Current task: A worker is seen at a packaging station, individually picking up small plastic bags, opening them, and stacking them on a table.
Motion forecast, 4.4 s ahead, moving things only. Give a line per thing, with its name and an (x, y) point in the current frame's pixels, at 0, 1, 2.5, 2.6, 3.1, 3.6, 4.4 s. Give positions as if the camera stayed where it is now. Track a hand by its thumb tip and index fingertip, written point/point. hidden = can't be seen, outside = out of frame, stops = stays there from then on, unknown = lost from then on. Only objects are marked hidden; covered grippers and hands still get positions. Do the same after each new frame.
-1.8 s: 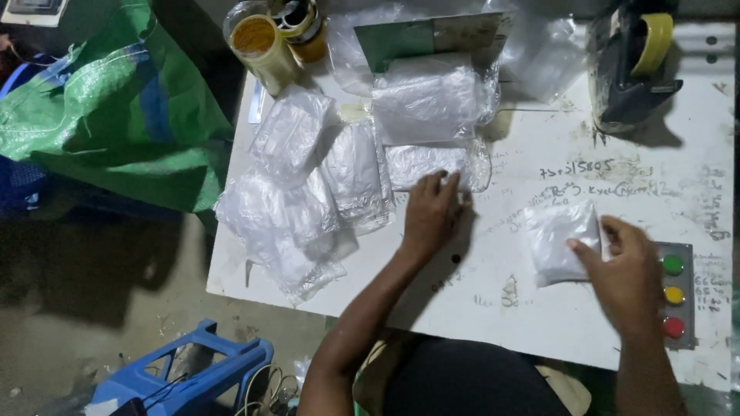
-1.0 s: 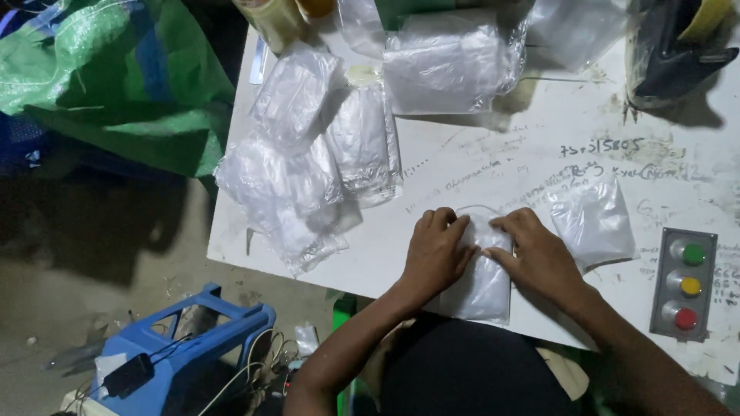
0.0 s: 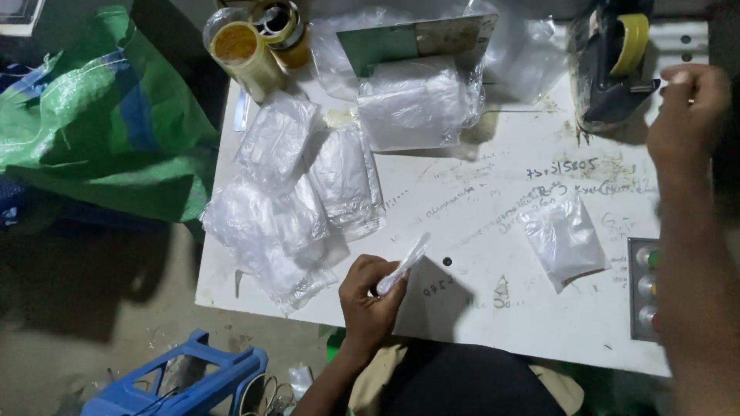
small clear plastic bag packet: (404, 265) (458, 269) (528, 251) stops
small clear plastic bag packet: (348, 179) (348, 179) (449, 276) (445, 285) (446, 290) (452, 307) (425, 268)
left hand: (405, 272)/(401, 268) (467, 273)/(463, 273) (440, 271)/(433, 252) (437, 273)/(433, 259) (442, 281)/(432, 261) (439, 283)/(431, 273) (423, 278)/(419, 269)
right hand: (671, 80)/(656, 83) (471, 275)/(474, 243) (454, 274)/(450, 245) (451, 274)/(448, 258) (447, 269)/(451, 268) (454, 277)/(464, 278) (648, 54)/(632, 71)

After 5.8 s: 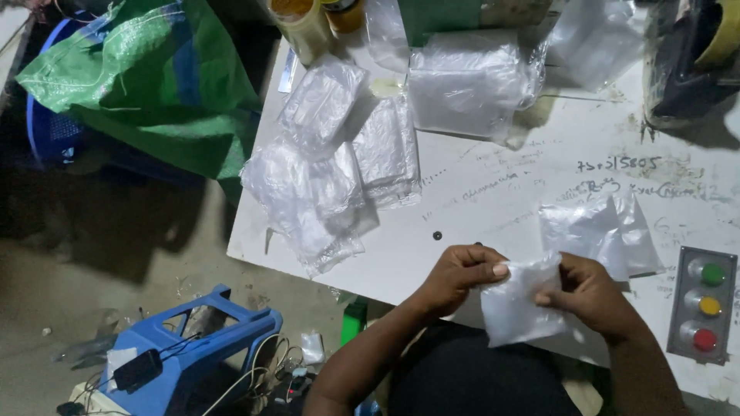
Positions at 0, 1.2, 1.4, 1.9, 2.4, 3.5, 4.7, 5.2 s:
small clear plastic bag packet: (638, 235) (638, 235) (638, 235) (638, 235) (638, 235) (638, 235) outside hidden
small clear plastic bag packet: (584, 235) (584, 235) (584, 235) (584, 235) (584, 235) (584, 235) outside hidden
small clear plastic bag packet: (523, 300) (565, 232) (565, 232) (565, 232) (565, 232) (565, 232) outside hidden
small clear plastic bag packet: (386, 150) (484, 278) (489, 290) (487, 295) (448, 243) (507, 288) outside hidden
left hand: (500, 266)/(504, 264) (471, 253)/(464, 240) (473, 259)/(473, 254) (482, 285)/(471, 259) (446, 257)/(446, 247) (504, 266)/(507, 269) unknown
right hand: (535, 292)/(538, 278) (486, 258)/(481, 232) (495, 259)/(490, 247) (496, 286)/(499, 293) outside (512, 288)/(525, 247) outside unknown

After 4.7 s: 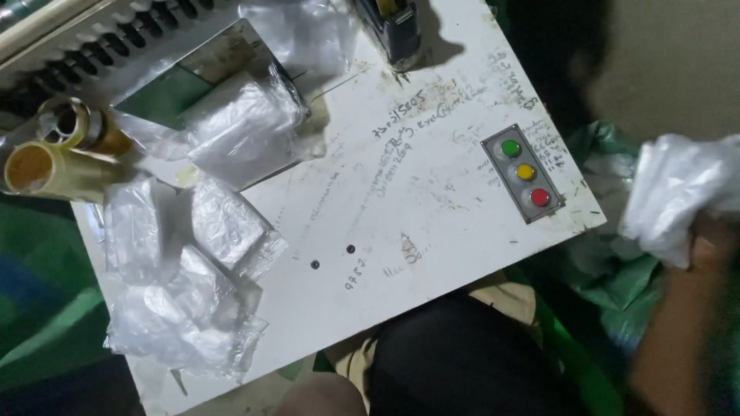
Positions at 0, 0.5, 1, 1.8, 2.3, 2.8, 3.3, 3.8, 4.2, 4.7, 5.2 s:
small clear plastic bag packet: (234, 225) (234, 225) (229, 225) (373, 264) (383, 274) (388, 288) (324, 281) (281, 280) (321, 247) (359, 231) (331, 213)
small clear plastic bag packet: (206, 287) (206, 287) (206, 287) (206, 287) (206, 287) (206, 287) (206, 287) (206, 287) (206, 287) (206, 287) (337, 273)

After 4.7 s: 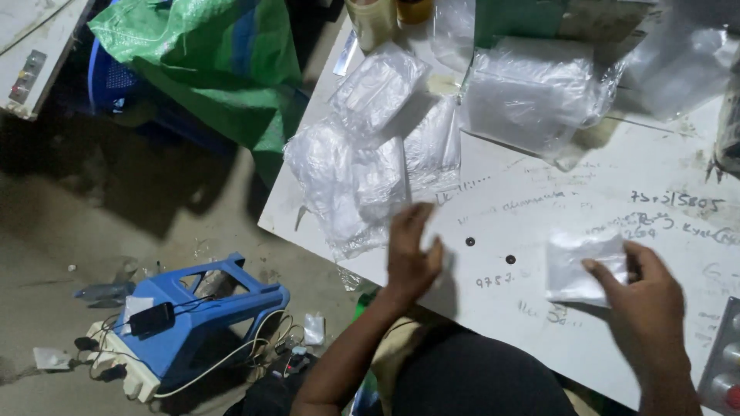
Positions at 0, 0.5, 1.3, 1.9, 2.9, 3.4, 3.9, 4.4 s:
small clear plastic bag packet: (586, 268) (647, 250) stops
small clear plastic bag packet: (379, 178) (498, 268) (515, 264) (510, 282) (492, 281) (501, 240) (502, 246) (606, 260)
left hand: (430, 239)/(431, 209) (472, 239)/(476, 236) (579, 321)/(567, 268) (503, 263)/(498, 244) (481, 266)/(473, 267) (502, 262)/(502, 254) (525, 270)/(522, 269) (439, 195)/(441, 175)
right hand: (590, 271)/(613, 255) (531, 300)/(552, 245) (492, 277)/(495, 259) (523, 262)/(523, 251) (700, 201)/(685, 204) outside (527, 260)/(537, 286) (610, 266)/(644, 250)

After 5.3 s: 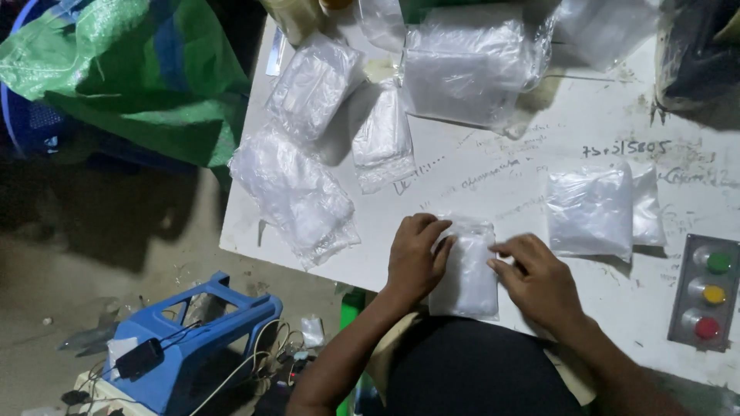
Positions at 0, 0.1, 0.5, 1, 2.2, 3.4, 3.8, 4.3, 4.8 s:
small clear plastic bag packet: (465, 268) (467, 269) (472, 290) (471, 299) (492, 224) (562, 224) stops
small clear plastic bag packet: (383, 136) (383, 136) (383, 136) (383, 136) (383, 136) (469, 272) (470, 272) (473, 289) (437, 251)
left hand: (451, 236)/(447, 223) (455, 244)/(450, 233) (461, 265)/(451, 253) (461, 285)/(457, 278) (511, 250)/(511, 252) (446, 212)/(447, 207) (461, 250)/(456, 247) (462, 266)/(456, 248) (436, 254)/(434, 251)
right hand: (489, 263)/(491, 245) (475, 258)/(474, 237) (476, 265)/(474, 253) (494, 279)/(497, 278) (542, 229)/(541, 244) (485, 280)/(498, 256) (476, 258)/(465, 237) (476, 267)/(484, 262) (725, 97)/(720, 93)

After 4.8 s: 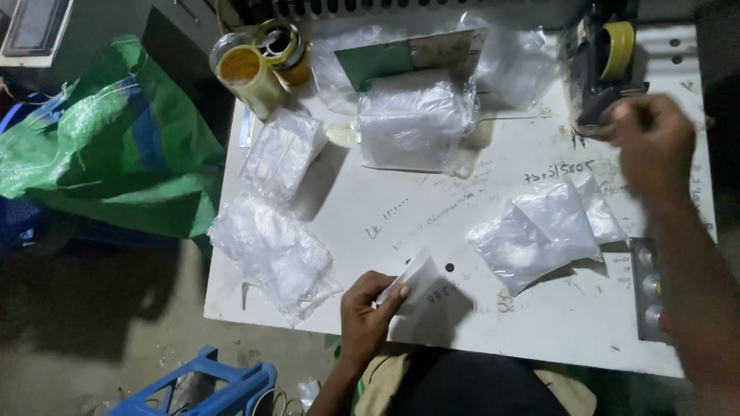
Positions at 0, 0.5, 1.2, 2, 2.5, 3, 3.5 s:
small clear plastic bag packet: (604, 210) (604, 210) (604, 210) (516, 262) outside (720, 362) hidden
small clear plastic bag packet: (561, 217) (561, 217) (561, 217) (519, 253) outside (723, 361) hidden
small clear plastic bag packet: (517, 247) (517, 247) (517, 247) (511, 244) outside (713, 359) hidden
small clear plastic bag packet: (410, 285) (425, 271) (466, 292) (506, 239) outside (712, 358) hidden
left hand: (407, 288)/(405, 286) (427, 282)/(425, 275) (462, 288)/(463, 292) (498, 267)/(469, 237) (499, 278)/(490, 254) (463, 243)/(459, 228) (414, 165)/(416, 151)
right hand: (612, 122)/(609, 119) (630, 97)/(630, 116) (472, 301)/(478, 277) (503, 281)/(528, 226) outside outside unknown

